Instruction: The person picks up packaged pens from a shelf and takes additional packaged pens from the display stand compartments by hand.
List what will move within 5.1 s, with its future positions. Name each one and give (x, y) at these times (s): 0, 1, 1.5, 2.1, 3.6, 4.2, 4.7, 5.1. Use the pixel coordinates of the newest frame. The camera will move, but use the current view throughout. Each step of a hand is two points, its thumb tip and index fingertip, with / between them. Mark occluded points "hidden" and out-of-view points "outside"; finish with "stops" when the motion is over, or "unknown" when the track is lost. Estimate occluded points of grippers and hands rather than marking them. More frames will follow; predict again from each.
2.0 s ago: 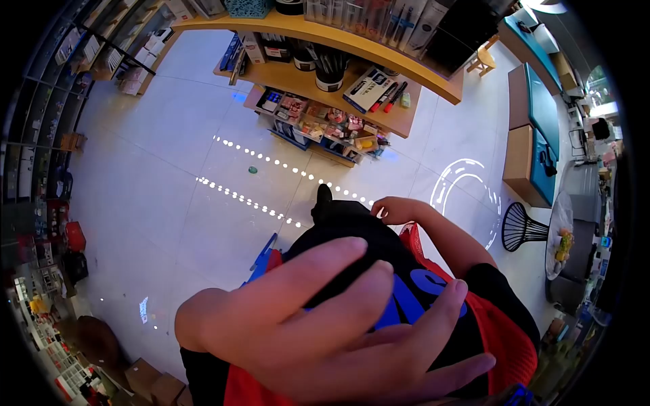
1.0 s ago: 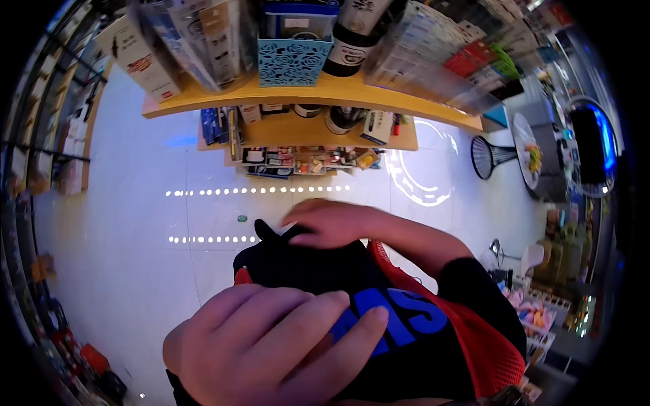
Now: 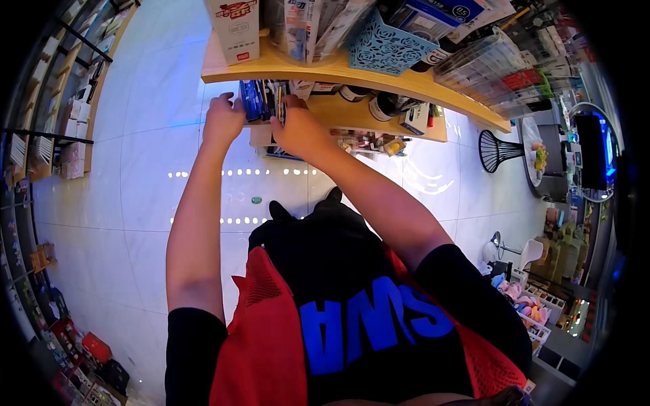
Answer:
bundle of black packaged pens: (262, 101) (264, 104) (267, 108) (263, 117) (253, 206) (263, 228) (249, 214) (240, 194)
left hand: (240, 97)/(231, 94) (270, 89)/(254, 81) (274, 78)/(265, 63) (271, 89)/(260, 73) (268, 221)/(267, 203) (267, 254)/(272, 227) (261, 236)/(258, 220) (258, 193)/(255, 187)
right hand: (277, 119)/(289, 101) (275, 118)/(274, 94) (276, 116)/(276, 96) (265, 123)/(268, 106) (284, 180)/(270, 168) (291, 181)/(287, 177) (315, 147)/(309, 142) (326, 155)/(318, 152)

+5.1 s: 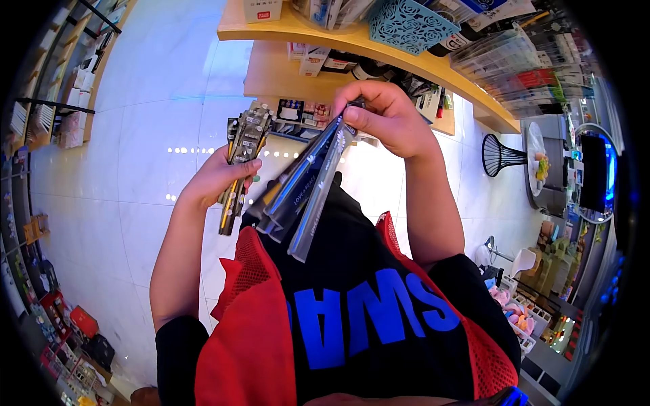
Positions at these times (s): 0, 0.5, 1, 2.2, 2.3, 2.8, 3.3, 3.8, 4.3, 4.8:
bundle of black packaged pens: (242, 160) (258, 172) (260, 169) (473, 133) (487, 141) (519, 134) (524, 170) (522, 173) (529, 172) (525, 179)
left hand: (261, 160)/(258, 155) (261, 141)/(274, 153) (271, 186)/(273, 162) (483, 164)/(478, 133) (502, 173)/(497, 148) (533, 159)/(526, 127) (522, 195)/(516, 187) (521, 176)/(506, 171) (524, 172)/(519, 168) (523, 199)/(515, 187)
right hand: (341, 118)/(332, 115) (279, 133)/(279, 129) (281, 153)/(286, 137) (488, 202)/(487, 125) (478, 207)/(480, 133) (524, 157)/(517, 143) (532, 177)/(520, 155) (531, 178)/(528, 164) (535, 174)/(534, 163) (532, 186)/(528, 175)

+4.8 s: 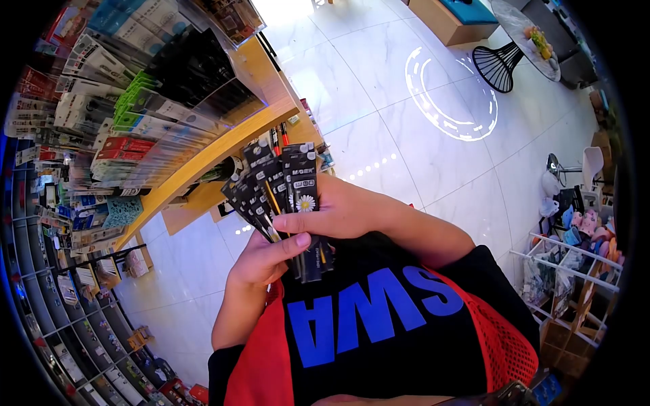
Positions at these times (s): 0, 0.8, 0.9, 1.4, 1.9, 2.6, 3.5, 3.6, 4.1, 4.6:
bundle of black packaged pens: (287, 206) (235, 222) (225, 226) (168, 249) (132, 260) (130, 263) (121, 270) (119, 271) (117, 279) (119, 281)
black daisy pen packet: (305, 205) (265, 211) (256, 215) (166, 225) (18, 194) (47, 190) (47, 190) (47, 190) hidden hidden
black daisy pen packet: hidden hidden hidden (183, 238) (140, 250) (137, 253) (115, 255) (115, 253) (58, 224) (51, 184)
left hand: (305, 238)/(315, 210) (266, 237)/(256, 207) (259, 241)/(247, 211) (189, 258)/(179, 234) (146, 268)/(141, 251) (143, 270)/(140, 255) (131, 273)/(124, 251) (130, 274)/(123, 252) (126, 277)/(120, 262) (127, 279)/(124, 267)
right hand: (280, 221)/(268, 209) (256, 225)/(263, 210) (249, 229)/(255, 213) (152, 231)/(152, 221) (22, 189)/(16, 171) (36, 162)/(20, 166) (97, 257)/(102, 246) (98, 253)/(104, 244) (38, 204)/(45, 196) (41, 171)/(36, 160)

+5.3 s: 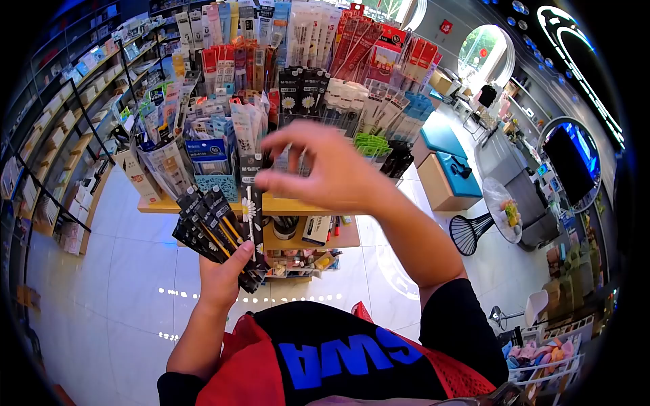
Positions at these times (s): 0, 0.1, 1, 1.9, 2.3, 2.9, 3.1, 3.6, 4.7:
bundle of black packaged pens: (216, 233) (221, 234) (217, 243) (228, 241) (229, 240) (229, 245) (229, 247) (230, 242) (214, 246)
black packet with white pen: (252, 208) (253, 219) (309, 88) (311, 100) (311, 100) hidden hidden hidden hidden
black packet with yellow pen: hidden hidden (230, 239) (250, 240) (271, 204) (306, 107) stops
left hand: (250, 243)/(242, 226) (254, 245)/(247, 223) (240, 252)/(238, 234) (248, 252)/(250, 235) (250, 248)/(250, 230) unknown
right hand: (267, 185)/(273, 151) (259, 206)/(262, 189) (319, 86)/(319, 83) (261, 208)/(271, 192) (275, 182)/(275, 186) (312, 103)/(316, 103) (314, 98)/(322, 97) (252, 228)/(257, 227) (240, 225)/(254, 227)

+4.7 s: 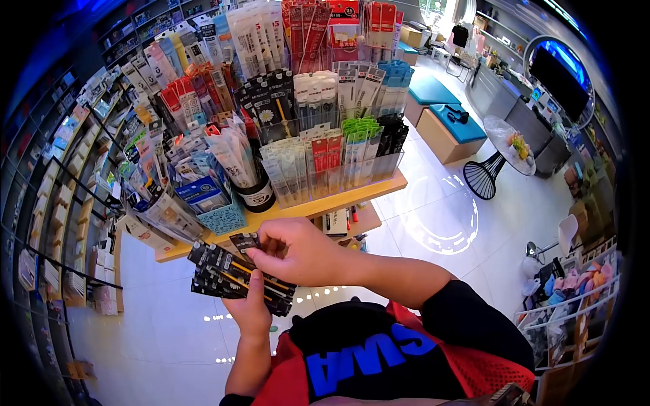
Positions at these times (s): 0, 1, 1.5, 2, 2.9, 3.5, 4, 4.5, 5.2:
bundle of black packaged pens: (237, 278) (203, 286) (195, 299) (189, 308) (200, 295) (189, 298) (198, 300) (218, 294) (249, 276)
black packet with yellow pen: (262, 264) (243, 259) (285, 101) hidden hidden hidden hidden hidden hidden
black packet with yellow pen: hidden (214, 280) (206, 296) (199, 303) (214, 295) (297, 78) (273, 101) (281, 108) hidden
black packet with yellow pen: hidden hidden hidden hidden hidden (198, 296) (206, 298) (229, 295) (298, 152)
left hand: (257, 271)/(240, 256) (221, 281)/(212, 267) (210, 296)/(205, 283) (201, 305)/(195, 292) (216, 296)/(214, 285) (201, 295)/(195, 286) (211, 299)/(206, 292) (233, 296)/(229, 276) (270, 272)/(266, 267)
right hand: (253, 255)/(267, 253) (248, 243)/(247, 236) (283, 87)/(287, 76) (206, 185)/(193, 141) (212, 293)/(211, 285) (310, 54)/(311, 49) (271, 110)/(274, 93) (228, 291)/(228, 283) (305, 152)/(306, 147)

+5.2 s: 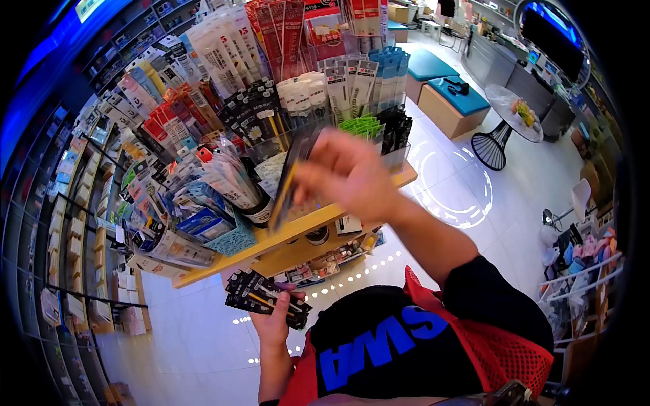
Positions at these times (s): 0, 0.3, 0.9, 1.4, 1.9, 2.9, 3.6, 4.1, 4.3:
bundle of black packaged pens: (265, 297) (266, 302) (268, 315) (273, 316) (277, 330) (277, 314) (279, 309) (269, 311) (275, 310)
black packet with yellow pen: (290, 178) (262, 97) (257, 129) (257, 129) (257, 129) hidden hidden hidden hidden
black packet with white pen: (272, 294) (273, 298) (272, 309) (279, 261) (271, 117) hidden hidden hidden hidden
black packet with yellow pen: hidden hidden hidden (272, 318) (279, 329) (282, 303) (285, 299) (302, 100) (272, 116)
left hand: (285, 291)/(281, 285) (282, 298)/(280, 295) (286, 309)/(279, 303) (290, 305)/(282, 301) (294, 321)/(285, 314) (295, 304)/(277, 287) (305, 303)/(285, 286) (289, 307)/(279, 296) (295, 308)/(283, 295)
right hand: (299, 175)/(300, 168) (270, 94)/(273, 86) (260, 212)/(253, 181) (274, 246)/(282, 251) (279, 101)/(280, 100) (295, 308)/(302, 297) (289, 290)/(297, 281) (321, 79)/(316, 79) (277, 95)/(279, 86)

